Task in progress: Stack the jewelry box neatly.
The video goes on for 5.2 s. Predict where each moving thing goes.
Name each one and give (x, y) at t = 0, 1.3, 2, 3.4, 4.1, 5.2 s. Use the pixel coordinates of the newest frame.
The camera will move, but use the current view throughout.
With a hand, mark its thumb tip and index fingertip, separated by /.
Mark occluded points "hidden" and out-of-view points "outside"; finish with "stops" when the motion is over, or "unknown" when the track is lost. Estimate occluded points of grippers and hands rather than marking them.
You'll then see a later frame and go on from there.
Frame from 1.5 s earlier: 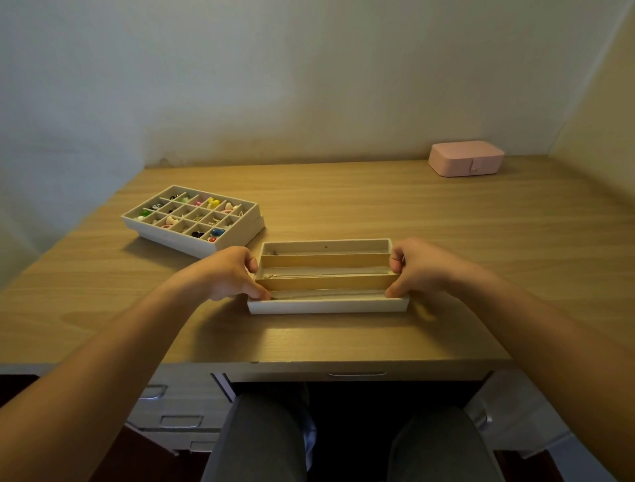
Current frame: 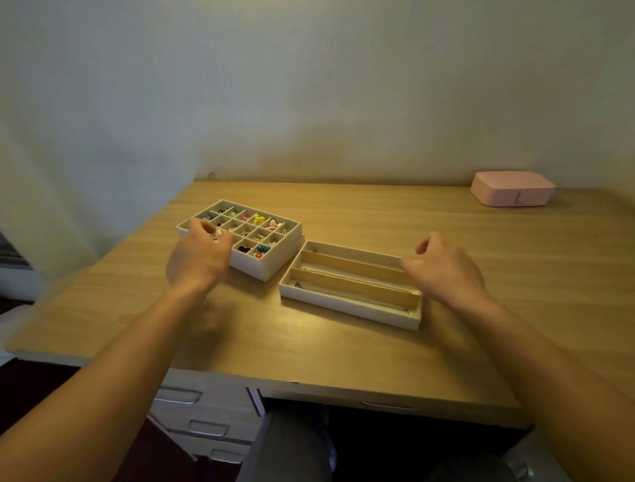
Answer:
white necklace tray with three long compartments: (354, 283) (354, 283) (354, 283) (354, 283) (352, 305) (416, 255)
stacked white grid trays with colorful earrings: (246, 237) (280, 210) (357, 264) (357, 258) (356, 258) (421, 215)
left hand: (226, 231)/(210, 232) (210, 192)/(221, 200) (286, 246)/(288, 266) (296, 276)/(294, 250) (299, 296)/(290, 264) (378, 243)/(371, 230)
right hand: (405, 259)/(417, 258) (323, 213)/(324, 223) (429, 271)/(416, 282) (399, 293)/(415, 257) (400, 308)/(422, 262) (460, 252)/(473, 222)

